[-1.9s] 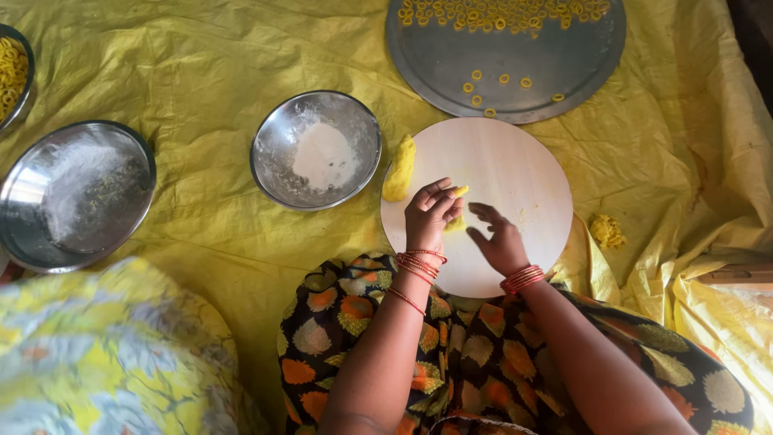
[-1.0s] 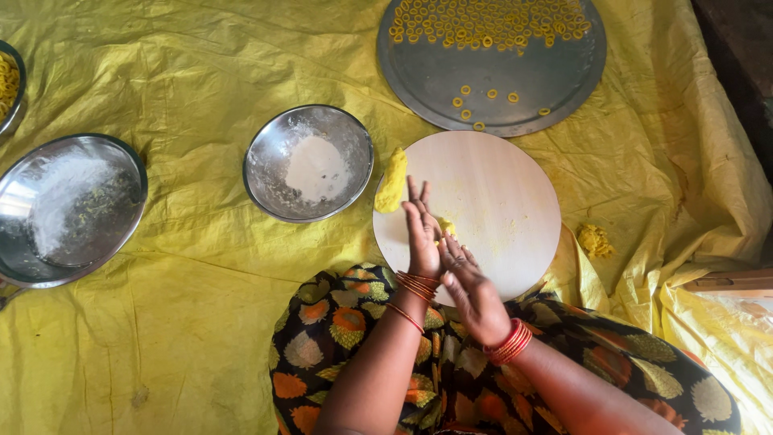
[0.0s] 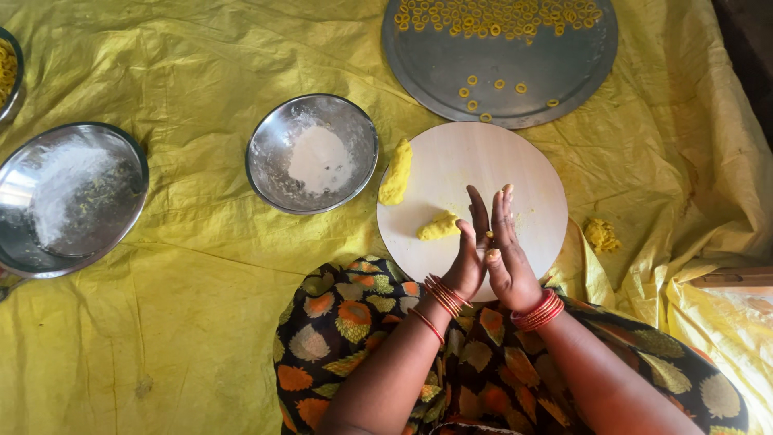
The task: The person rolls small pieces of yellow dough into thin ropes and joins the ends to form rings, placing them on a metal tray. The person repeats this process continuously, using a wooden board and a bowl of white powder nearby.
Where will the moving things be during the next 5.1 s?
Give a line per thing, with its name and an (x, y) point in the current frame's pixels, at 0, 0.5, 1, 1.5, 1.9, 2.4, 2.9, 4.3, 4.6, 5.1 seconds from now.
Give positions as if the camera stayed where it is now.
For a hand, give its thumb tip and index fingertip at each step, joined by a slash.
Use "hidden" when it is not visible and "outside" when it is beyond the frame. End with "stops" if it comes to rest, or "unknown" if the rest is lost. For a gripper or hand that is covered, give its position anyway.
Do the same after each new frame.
small piece of yellow dough: (489, 234) (465, 232) (444, 231) (459, 233) (458, 226) (434, 228) (432, 231) (459, 244) (461, 241) (463, 237)
left hand: (458, 225)/(475, 187) (439, 212)/(458, 187) (385, 196)/(433, 161) (404, 198)/(456, 168) (406, 201)/(454, 172) (376, 196)/(423, 163) (373, 203)/(417, 168) (401, 200)/(455, 172) (404, 198)/(460, 169) (417, 204)/(466, 179)
right hand: (489, 255)/(502, 197) (473, 259)/(485, 200) (479, 253)/(471, 220) (479, 243)/(477, 230) (444, 275)/(475, 207) (432, 311)/(444, 233) (436, 310)/(439, 240) (472, 248)/(474, 235) (475, 245)/(472, 224) (453, 294)/(474, 211)

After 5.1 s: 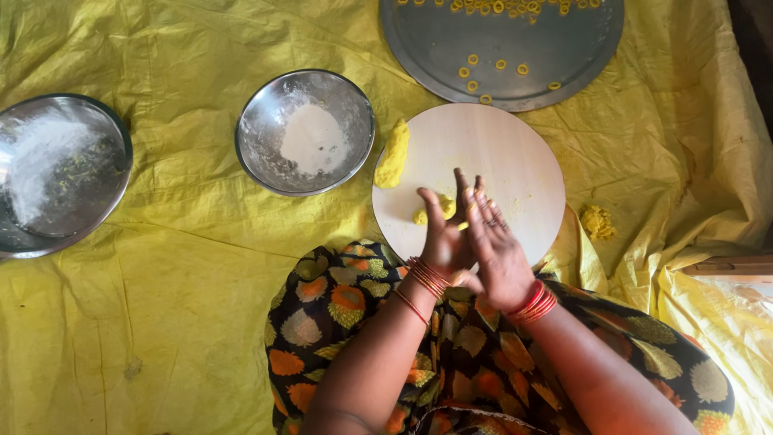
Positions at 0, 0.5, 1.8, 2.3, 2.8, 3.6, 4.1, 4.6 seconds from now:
small piece of yellow dough: (463, 226) hidden (462, 216) (451, 227) (481, 220) (448, 173) (442, 175) (494, 201)
left hand: (415, 192)/(465, 167) (411, 183)/(428, 152) (425, 187)/(453, 160) (395, 188)/(442, 159) (477, 209)/(484, 211) (447, 171)/(452, 173) (448, 181)/(442, 171) (490, 203)/(487, 198)
right hand: (452, 284)/(475, 200) (442, 294)/(458, 210) (456, 262)/(472, 194) (478, 233)/(478, 212) (499, 223)/(500, 212) (513, 205)/(502, 197) (459, 243)/(455, 207) (509, 217)/(503, 204)

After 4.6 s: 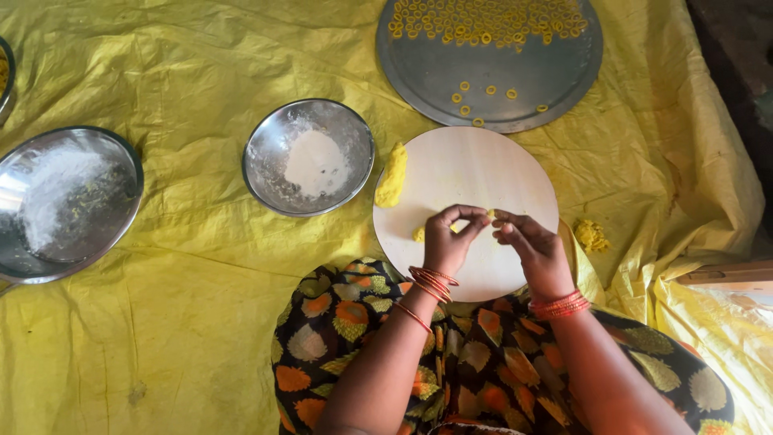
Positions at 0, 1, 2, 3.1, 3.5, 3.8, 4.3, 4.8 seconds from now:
small piece of yellow dough: (490, 215) (467, 235) (441, 235) (433, 238) (443, 229) (461, 225) stops
left hand: (487, 217)/(483, 212) (419, 214)/(441, 176) (395, 213)/(402, 172) (378, 204)/(420, 171) (379, 195)/(426, 155) (410, 202)/(453, 174) (417, 207)/(446, 178) (416, 209)/(456, 184)
right hand: (505, 230)/(499, 218) (468, 269)/(473, 215) (450, 309)/(443, 247) (461, 286)/(448, 235) (448, 307)/(477, 226) (456, 287)/(484, 210) (460, 286)/(492, 209) (458, 283)/(482, 208)

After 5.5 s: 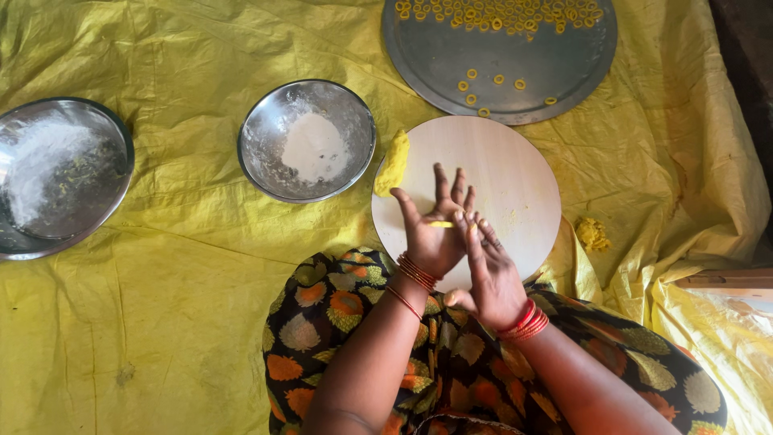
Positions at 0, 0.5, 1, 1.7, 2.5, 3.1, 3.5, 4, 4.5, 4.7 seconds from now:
small piece of yellow dough: (443, 224) (441, 230) (450, 236) (499, 223) (441, 178) (434, 183) (460, 193) (499, 220) hidden hidden
left hand: (390, 194)/(443, 162) (376, 194)/(422, 168) (413, 184)/(447, 165) (491, 224)/(497, 228) (433, 175)/(445, 185) (432, 182)/(436, 172) (457, 196)/(460, 190) (495, 228)/(489, 225) (430, 205)/(450, 169) (408, 207)/(430, 165)
right hand: (447, 303)/(476, 221) (472, 293)/(483, 214) (452, 256)/(464, 218) (499, 234)/(519, 188) (509, 204)/(504, 201) (467, 234)/(473, 197) (498, 221)/(497, 206) (507, 222)/(501, 215) (464, 257)/(459, 239) (457, 291)/(456, 234)

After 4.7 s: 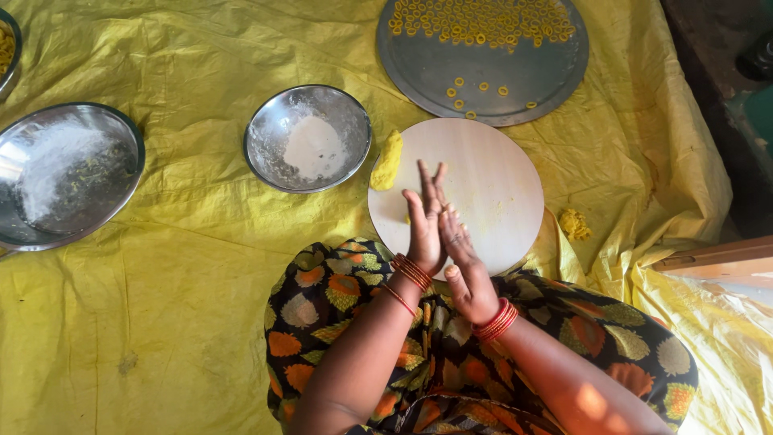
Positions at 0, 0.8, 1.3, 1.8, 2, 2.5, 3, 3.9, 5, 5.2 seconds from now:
small piece of yellow dough: hidden hidden (429, 217) (435, 232) (451, 217) (430, 214) (423, 226) hidden (427, 221) (428, 220)
left hand: (400, 193)/(420, 158) (414, 206)/(447, 175) (369, 188)/(414, 147) (382, 192)/(411, 162) (408, 196)/(435, 165) (366, 190)/(408, 148) (370, 193)/(414, 158) (408, 195)/(438, 167) (366, 184)/(411, 145) (368, 184)/(417, 144)
right hand: (447, 268)/(446, 219) (455, 244)/(471, 190) (447, 287)/(471, 209) (427, 312)/(436, 233) (453, 269)/(477, 202) (461, 282)/(484, 204) (427, 308)/(443, 225) (433, 285)/(451, 212) (484, 262)/(505, 198) (445, 295)/(469, 214)

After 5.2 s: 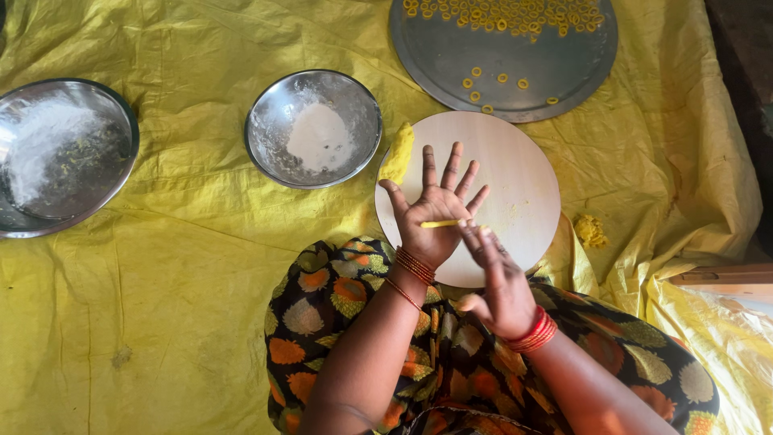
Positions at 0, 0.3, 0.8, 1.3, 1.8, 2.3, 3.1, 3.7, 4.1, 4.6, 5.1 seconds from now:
small piece of yellow dough: (442, 224) (449, 219) (450, 227) (501, 215) (505, 206) (510, 208) (501, 230) stops
left hand: (379, 181)/(433, 139) (396, 192)/(454, 160) (396, 187)/(449, 154) (484, 206)/(497, 205) (478, 203)/(485, 195) (480, 202)/(490, 198) (498, 220)/(500, 223) (495, 221)/(497, 225) (496, 229)/(498, 218) (491, 224)/(495, 216) (494, 222)/(497, 222)
right hand: (457, 306)/(487, 221) (446, 282)/(475, 203) (480, 238)/(474, 219) (519, 215)/(521, 207) (530, 216)/(527, 205) (532, 214)/(533, 206) (513, 229)/(527, 202) (507, 233)/(535, 199) (508, 236)/(532, 200) (509, 236)/(541, 199) (509, 234)/(539, 198)

